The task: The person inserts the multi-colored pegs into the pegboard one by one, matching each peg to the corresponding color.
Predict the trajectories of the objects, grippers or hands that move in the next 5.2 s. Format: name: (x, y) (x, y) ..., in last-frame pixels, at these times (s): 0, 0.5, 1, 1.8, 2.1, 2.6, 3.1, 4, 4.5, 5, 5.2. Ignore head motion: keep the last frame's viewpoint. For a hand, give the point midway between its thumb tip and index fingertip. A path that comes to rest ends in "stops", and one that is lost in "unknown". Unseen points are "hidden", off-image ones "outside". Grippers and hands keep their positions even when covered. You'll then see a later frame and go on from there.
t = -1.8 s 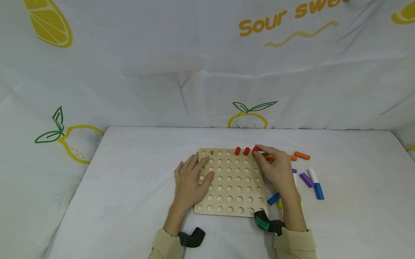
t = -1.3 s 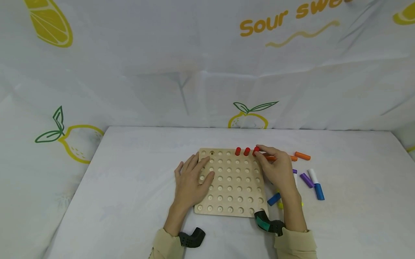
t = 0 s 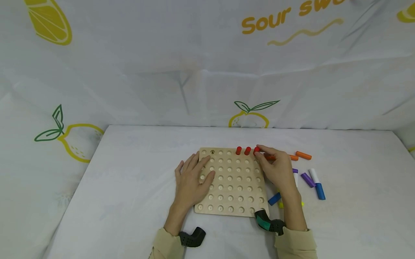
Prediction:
orange peg: (271, 158) (271, 158) (271, 158) (270, 157) (270, 158) (270, 158) (269, 158) (266, 154) (264, 153) (261, 153) (256, 154)
right hand: (262, 151) (262, 151) (268, 152) (273, 158) (272, 159) (271, 160) (270, 159) (270, 155) (268, 154) (265, 155) (261, 155)

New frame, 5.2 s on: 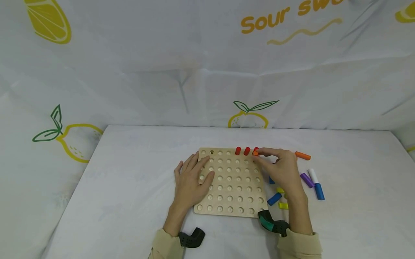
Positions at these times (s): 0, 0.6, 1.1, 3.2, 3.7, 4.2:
orange peg: (255, 154) (245, 155) (241, 156) stops
right hand: (260, 155) (249, 157) (245, 159) (243, 160) (244, 160) (252, 157)

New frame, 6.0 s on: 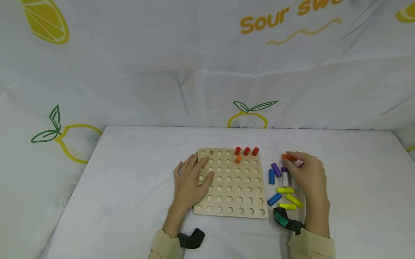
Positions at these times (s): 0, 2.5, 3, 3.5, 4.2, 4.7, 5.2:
orange peg: (289, 158) (271, 153) (266, 153) (261, 153) (254, 154) (249, 156) (248, 157)
right hand: (291, 157) (275, 154) (271, 155) (265, 155) (259, 156) (254, 159) (253, 160)

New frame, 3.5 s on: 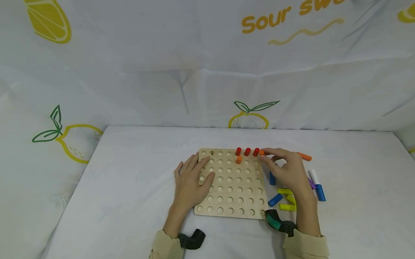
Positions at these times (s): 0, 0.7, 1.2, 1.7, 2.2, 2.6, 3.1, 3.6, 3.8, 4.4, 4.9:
orange peg: (262, 153) (255, 154) (250, 156) (248, 157) stops
right hand: (266, 156) (260, 156) (255, 159) (254, 161) (254, 161) (253, 161) (253, 161) (254, 162) (253, 162) (258, 164) (278, 158)

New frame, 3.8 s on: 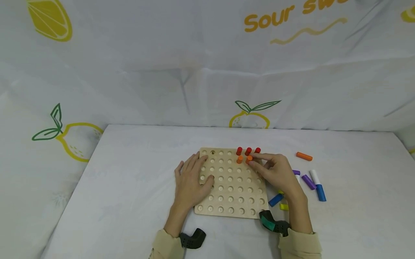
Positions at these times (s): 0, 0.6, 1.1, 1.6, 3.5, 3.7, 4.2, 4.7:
right hand: (254, 161) (259, 163) (278, 158) (295, 153) (305, 161) (304, 162) (304, 159) (301, 157)

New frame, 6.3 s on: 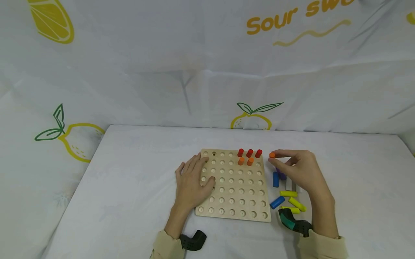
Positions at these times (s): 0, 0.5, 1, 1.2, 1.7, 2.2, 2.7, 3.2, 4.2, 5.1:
orange peg: (272, 155) (266, 157) (262, 159) (262, 160) stops
right hand: (276, 158) (272, 162) (268, 162) (266, 163) (265, 164) (265, 165) (265, 166) (273, 163) (285, 170) (279, 169)

